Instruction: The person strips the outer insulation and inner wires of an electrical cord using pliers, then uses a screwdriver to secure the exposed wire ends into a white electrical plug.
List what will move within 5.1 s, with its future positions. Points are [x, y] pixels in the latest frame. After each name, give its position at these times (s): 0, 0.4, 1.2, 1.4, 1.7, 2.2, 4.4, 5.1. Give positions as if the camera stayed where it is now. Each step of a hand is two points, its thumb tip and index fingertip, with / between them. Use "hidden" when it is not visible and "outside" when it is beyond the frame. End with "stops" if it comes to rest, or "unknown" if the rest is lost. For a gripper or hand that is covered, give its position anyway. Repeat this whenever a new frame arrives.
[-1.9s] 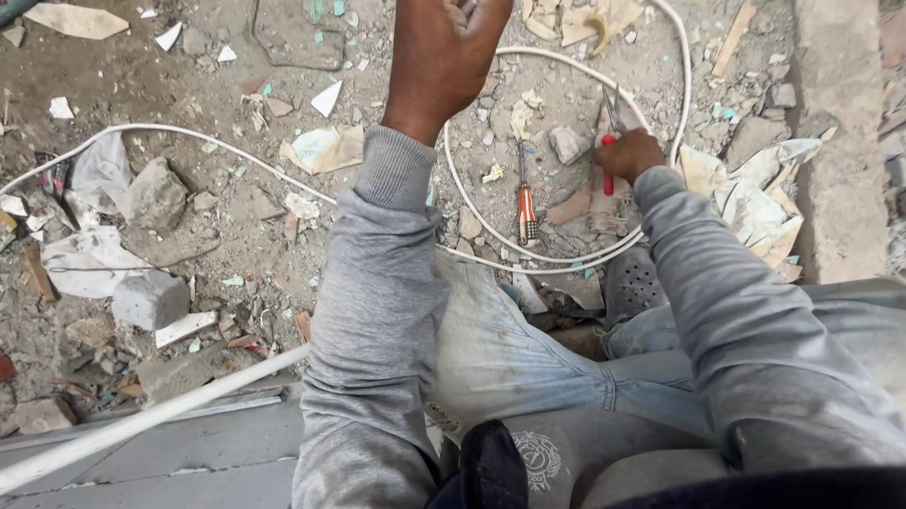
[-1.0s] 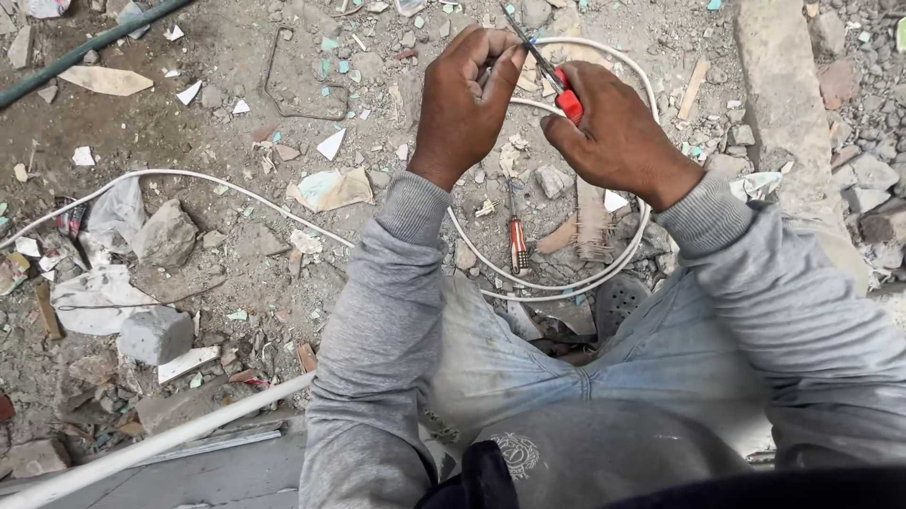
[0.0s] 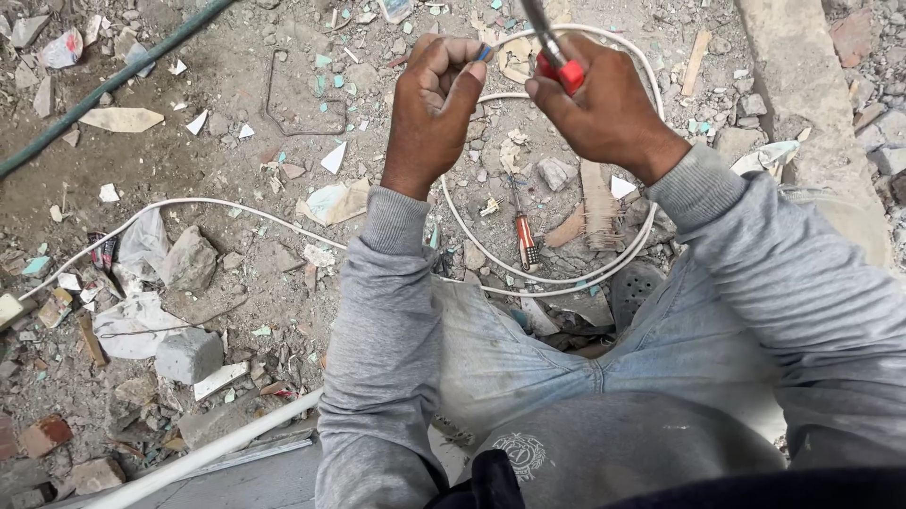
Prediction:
red-handled pliers: [556, 57] [576, 34] [577, 43] [560, 74] [545, 83] [548, 83] [663, 76] [621, 86]
white electrical cord: [541, 294] [539, 290] [542, 300] [544, 302] [544, 303] [546, 303] [573, 283] [549, 295]
left hand: [480, 63]/[486, 56] [519, 97]/[515, 92] [508, 82]/[501, 71] [483, 65]/[478, 53] [472, 76]/[470, 54] [477, 90]/[478, 74] [512, 90]/[520, 81] [552, 91]/[550, 82]
right hand: [528, 84]/[549, 80] [528, 76]/[539, 50] [554, 69]/[555, 18] [548, 110]/[536, 66] [530, 115]/[524, 70] [532, 114]/[530, 69] [613, 77]/[614, 77] [602, 62]/[611, 70]

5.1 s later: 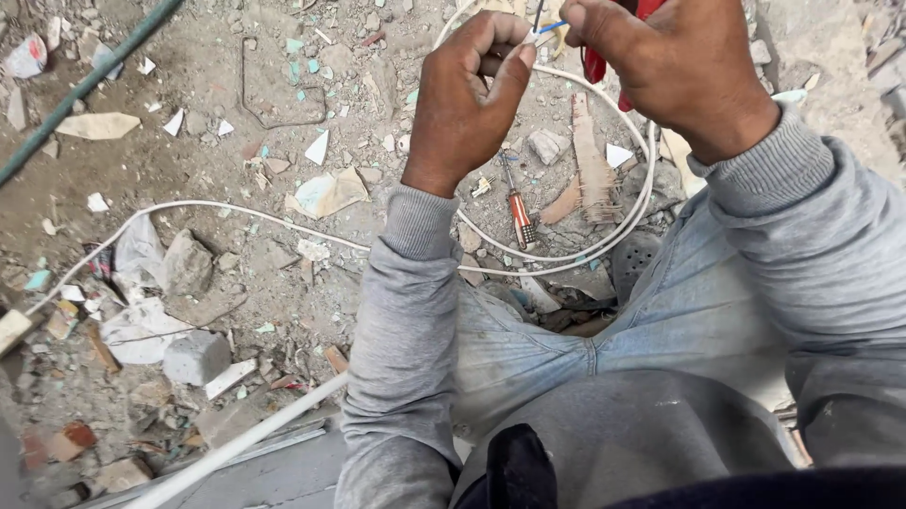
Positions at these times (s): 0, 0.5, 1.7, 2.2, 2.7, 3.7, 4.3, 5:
red-handled pliers: [606, 42] [622, 1] [570, 35] [561, 41] [555, 41] stops
white electrical cord: [535, 273] [510, 283] [512, 300] [523, 296] [532, 295] stops
left hand: [532, 52]/[530, 42] [546, 44]/outside [522, 26]/outside [527, 33]/[519, 18] [520, 35]/[511, 20] [509, 29]/[505, 21] [510, 24]/[496, 8] [510, 39]/[500, 24]
right hand: [584, 15]/[594, 24] [580, 5]/[588, 6] [544, 68]/[557, 13] [549, 69]/[552, 0] [543, 74]/[555, 13] [535, 85]/[566, 61] [531, 88]/[567, 63] [536, 80]/[561, 35]

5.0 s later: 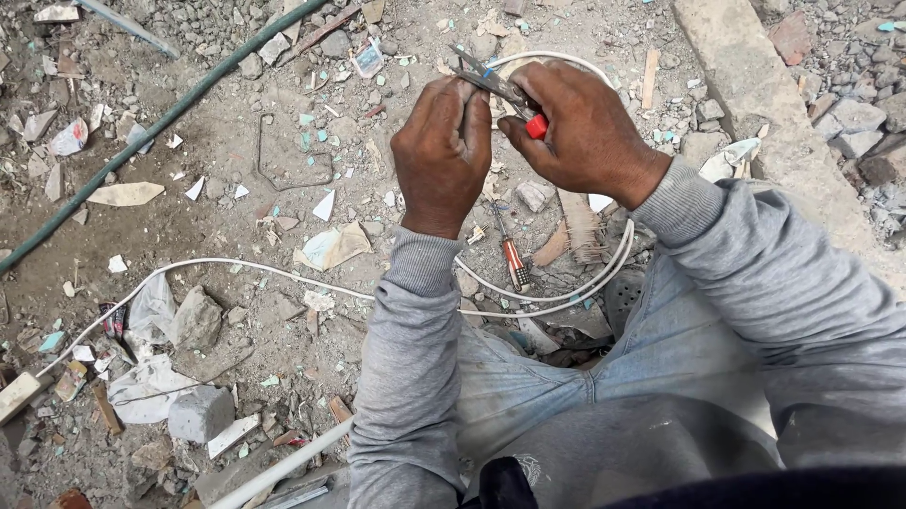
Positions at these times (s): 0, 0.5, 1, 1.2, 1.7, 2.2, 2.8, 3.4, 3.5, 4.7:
red-handled pliers: [517, 99] [641, 46] [536, 103] [531, 112] [533, 114] [531, 114] [525, 118] [525, 124] [526, 126] [661, 145]
left hand: [480, 97]/[471, 87] [475, 91]/[461, 84] [481, 101]/[489, 110] [486, 105]/[495, 112] [488, 108]/[493, 120] [477, 106]/[489, 115] [479, 111]/[480, 119] [484, 120]/[479, 123] [485, 121]/[481, 125] [488, 123]/[486, 134]
right hand: [505, 127]/[521, 92] [601, 7]/[605, 18] [521, 136]/[529, 107] [519, 147]/[522, 117] [521, 144]/[519, 104] [525, 142]/[535, 116] [520, 148]/[531, 116] [525, 157]/[543, 134] [524, 159]/[542, 136] [508, 162]/[509, 168]

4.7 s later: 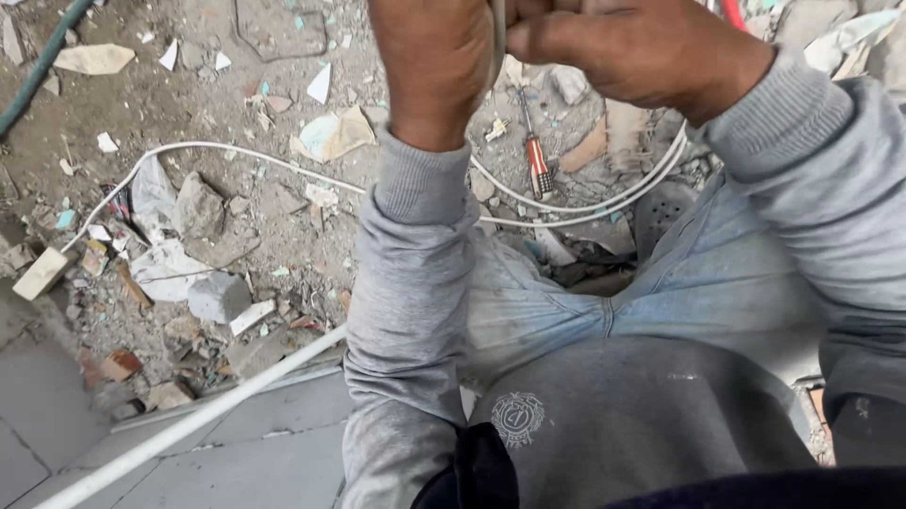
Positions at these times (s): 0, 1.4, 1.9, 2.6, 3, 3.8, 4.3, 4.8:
white electrical cord: [552, 223] hidden hidden [673, 253] [642, 245] [631, 245] stops

